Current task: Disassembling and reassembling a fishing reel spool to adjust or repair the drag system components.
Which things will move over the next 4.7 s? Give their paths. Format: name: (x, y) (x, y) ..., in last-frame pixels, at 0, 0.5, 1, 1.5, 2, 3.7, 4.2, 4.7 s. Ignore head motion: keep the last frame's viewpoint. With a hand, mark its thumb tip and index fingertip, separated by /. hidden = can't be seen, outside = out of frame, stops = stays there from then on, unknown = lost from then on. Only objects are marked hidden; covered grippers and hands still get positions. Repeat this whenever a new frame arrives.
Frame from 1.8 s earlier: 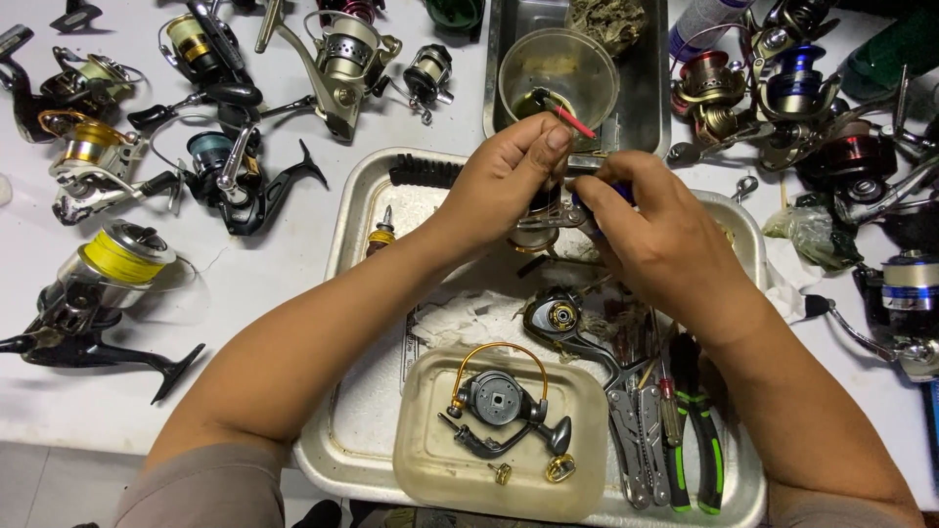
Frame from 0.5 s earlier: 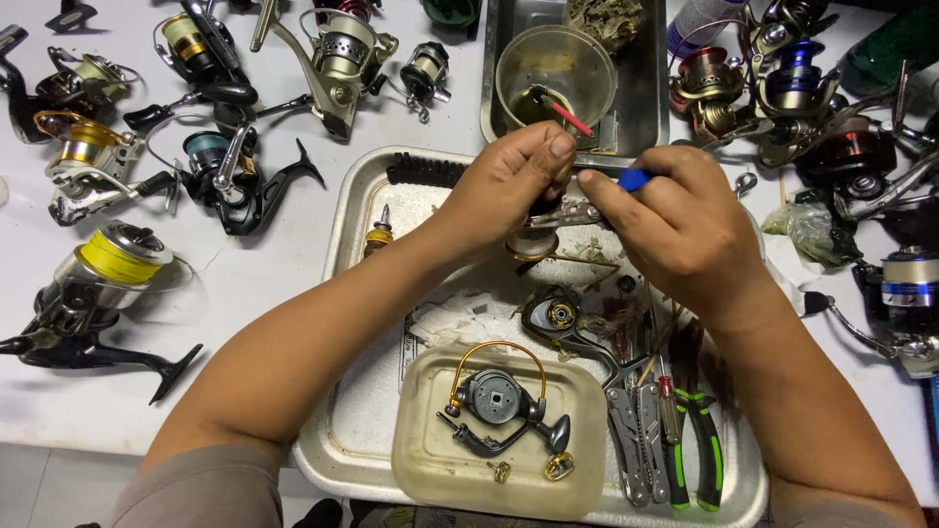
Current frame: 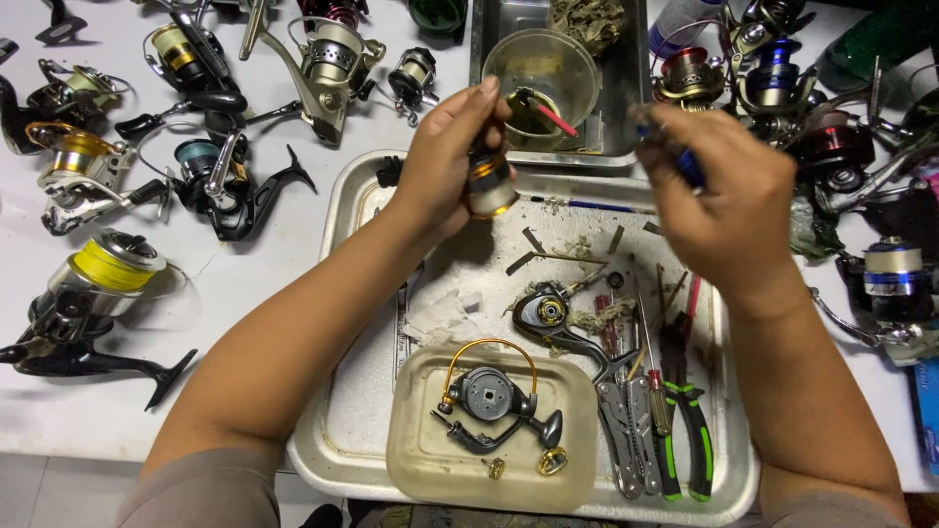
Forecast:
silver and gold reel spool: (490, 182) (492, 155) (465, 169) (507, 240) hidden (509, 254) (527, 219) (526, 204)
blue-handled pliers: (668, 147) (681, 141) (561, 156) (507, 205) (461, 225) (358, 375) stops
left hand: (494, 88)/(504, 118) (470, 41)/(495, 51) (398, 76)/(423, 92) (388, 172)/(382, 174) (405, 211)/(428, 206) (423, 139)/(428, 127) (515, 271)/(557, 187) (521, 241)/(536, 196)
right hand: (645, 146)/(637, 118) (625, 157)/(642, 124) (481, 208)/(525, 142) (527, 251)/(537, 219) (463, 252)/(468, 234) (451, 236)/(497, 249) (595, 271)/(564, 257) (556, 342)/(527, 287)

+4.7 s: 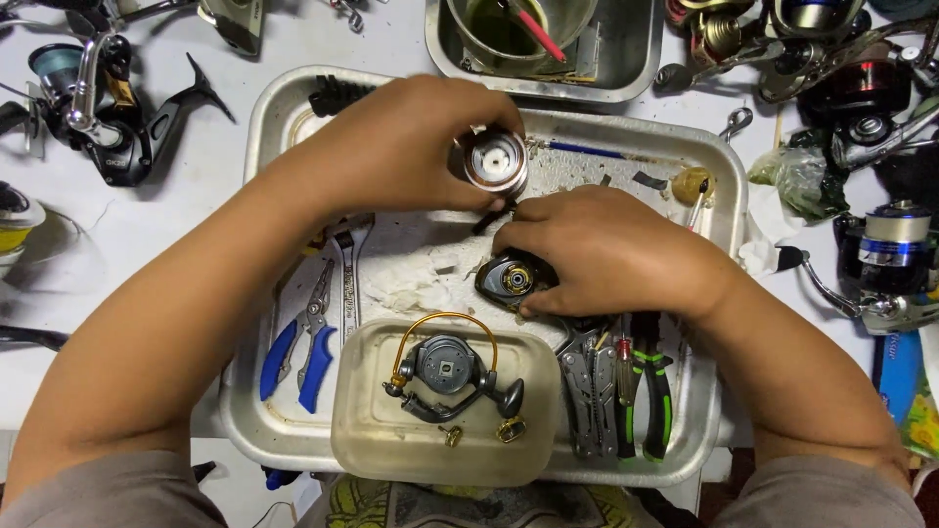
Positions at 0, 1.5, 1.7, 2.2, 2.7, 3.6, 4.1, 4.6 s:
silver and gold reel spool: (494, 161) (530, 138) (532, 134) (537, 157) (547, 131) (487, 136) (488, 127) (504, 153)
left hand: (490, 200)/(510, 143) (499, 71)/(559, 168) (495, 86)/(548, 172) (510, 101)/(551, 209) (526, 131)/(545, 68) (533, 163)/(524, 73) (531, 142)/(519, 78) (532, 167)/(530, 96)
right hand: (525, 312)/(497, 247) (525, 186)/(541, 86) (530, 187)/(549, 82) (515, 207)/(572, 126) (529, 179)/(579, 99) (633, 104)/(617, 66) (768, 76)/(783, 49) (710, 128)/(742, 141)

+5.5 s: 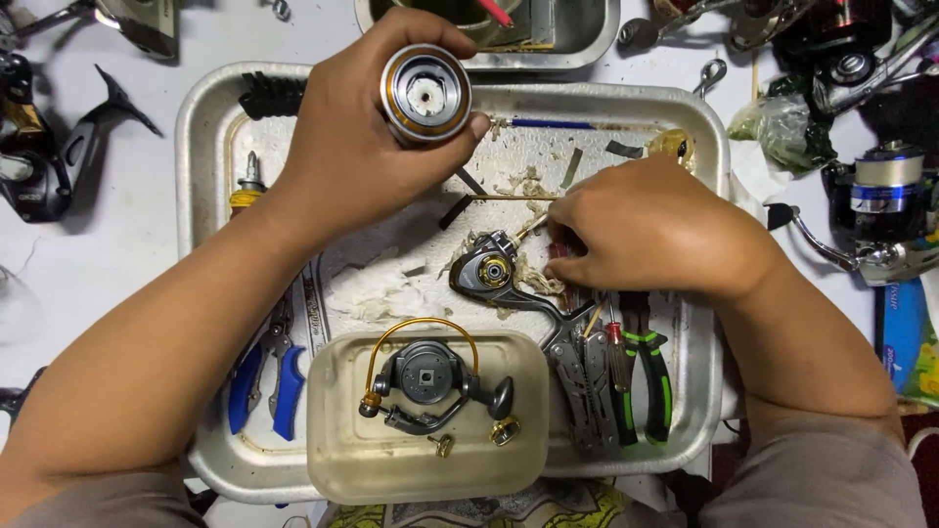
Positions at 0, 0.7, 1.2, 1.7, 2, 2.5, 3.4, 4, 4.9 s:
silver and gold reel spool: (425, 94) (446, 137) (464, 196) (422, 91) (403, 81) (432, 125) (438, 126) (360, 43) (363, 42)
long screwdriver with translucent magenta handle: (563, 255) (568, 248) (581, 223) (633, 175) (695, 82) (559, 209) hidden hidden hidden
dirty shredded tissue wad: (546, 279) (546, 279) (566, 250) (589, 216) (528, 219) (536, 215) (536, 106) (536, 13) (536, 13)
left hand: (483, 122)/(460, 54) (495, 179)/(488, 115) (482, 244)/(500, 196) (480, 126)/(455, 70) (465, 111)/(438, 55) (465, 173)/(487, 115) (467, 172)/(482, 110) (424, 63)/(400, 13) (432, 67)/(397, 12)
right hand: (558, 265)/(591, 256) (585, 249)/(558, 252) (606, 210)/(570, 206) (654, 171)/(653, 141) (748, 43)/(737, 20) (542, 242)/(510, 193) unknown

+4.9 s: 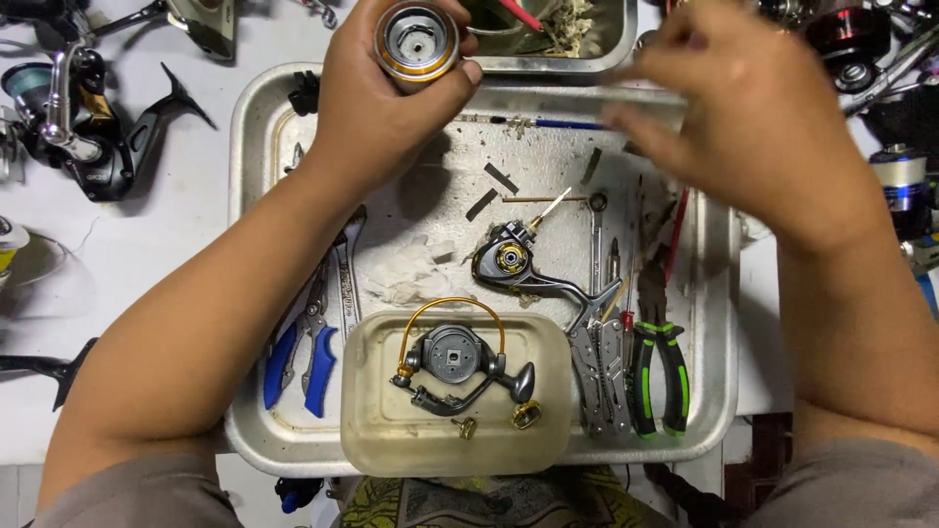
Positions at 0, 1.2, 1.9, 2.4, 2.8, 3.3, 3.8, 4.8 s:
silver and gold reel spool: (417, 43) (311, 18) (371, 32) (379, 28) (431, 54) (472, 94) (475, 99) (487, 107)
long screwdriver with translucent magenta handle: hidden hidden hidden hidden hidden outside outside (803, 0)
dark grey reel body with shaft: (506, 260) (413, 154) (370, 96) stops
dirty shredded tissue wad: hidden (502, 262) (508, 264) (577, 17) hidden hidden hidden hidden
left hand: (475, 66)/(448, 17) outside/(331, 0) (447, 32)/outside (452, 38)/outside (491, 85)/(472, 30) (515, 131)/(511, 80) (522, 138)/(513, 84) (529, 146)/(534, 81)
right hand: (607, 124)/(610, 88) (446, 132)/(474, 138) (531, 279)/(500, 255) (607, 33)/outside outside outside outside (736, 3)/outside

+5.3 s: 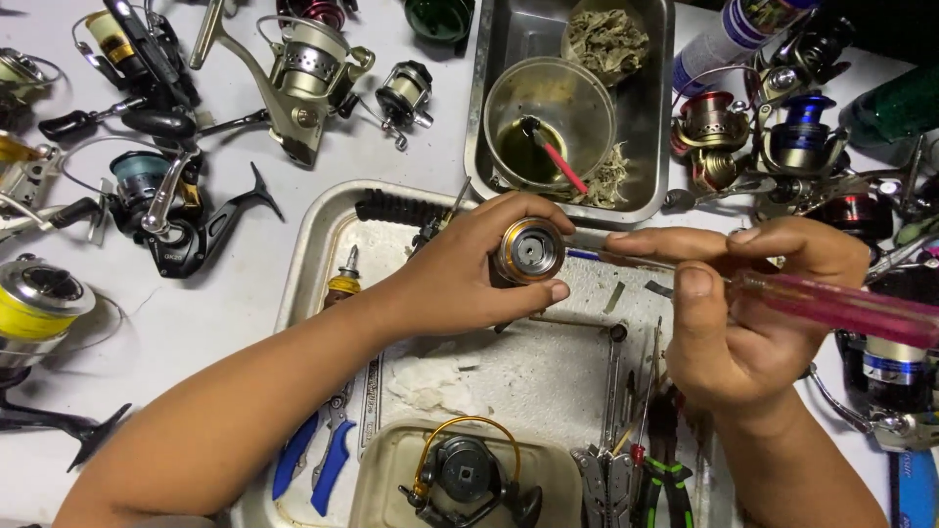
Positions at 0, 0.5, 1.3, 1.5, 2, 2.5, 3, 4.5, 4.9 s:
silver and gold reel spool: (530, 252) (531, 253) (530, 252) (529, 255) (524, 248) (521, 244) (523, 247) (519, 270) (514, 243)
long screwdriver with translucent magenta handle: (770, 289) (761, 282) (727, 320) (718, 322) (695, 307) (718, 197) (725, 208) (676, 203) (579, 264)
left hand: (562, 290)/(571, 232) (562, 291)/(568, 229) (528, 248)/(566, 235) (526, 253)/(560, 242) (523, 245)/(550, 235) (530, 236)/(552, 226) (535, 239)/(553, 229) (568, 320)/(547, 269) (517, 216)/(540, 223)
right hand: (696, 265)/(745, 249) (684, 262)/(742, 241) (646, 291)/(684, 302) (634, 297)/(674, 313) (615, 284)/(645, 300) (668, 198)/(697, 189) (684, 201)/(705, 197) (628, 220)/(642, 200) (564, 286)/(558, 276)

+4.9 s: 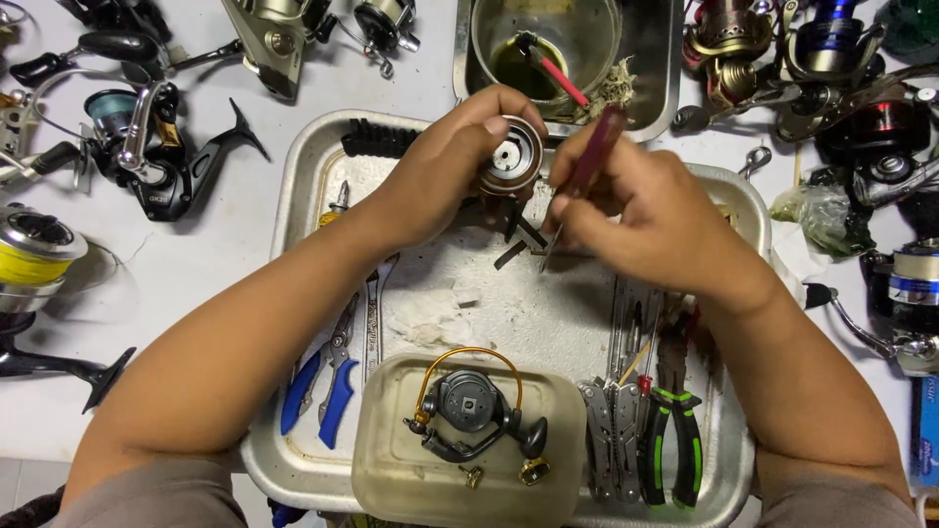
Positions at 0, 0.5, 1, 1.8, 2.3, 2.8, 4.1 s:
silver and gold reel spool: (508, 155) (507, 152) (548, 197) (598, 219) (590, 221) stops
long screwdriver with translucent magenta handle: (580, 176) (575, 253) (706, 214) (818, 230) (848, 157) (902, 111) (521, 349)
left hand: (508, 119)/(536, 133) (503, 153)/(536, 125) (566, 252)/(582, 175) (589, 254)/(616, 199) (578, 283)/(619, 188) (576, 217)/(579, 213) (531, 180)/(534, 161)
right hand: (564, 202)/(557, 191) (546, 273)/(534, 272) (630, 245)/(628, 230) (697, 255)/(698, 235) (714, 180)/(730, 153) (769, 137)/(779, 112) (543, 199)/(548, 164)

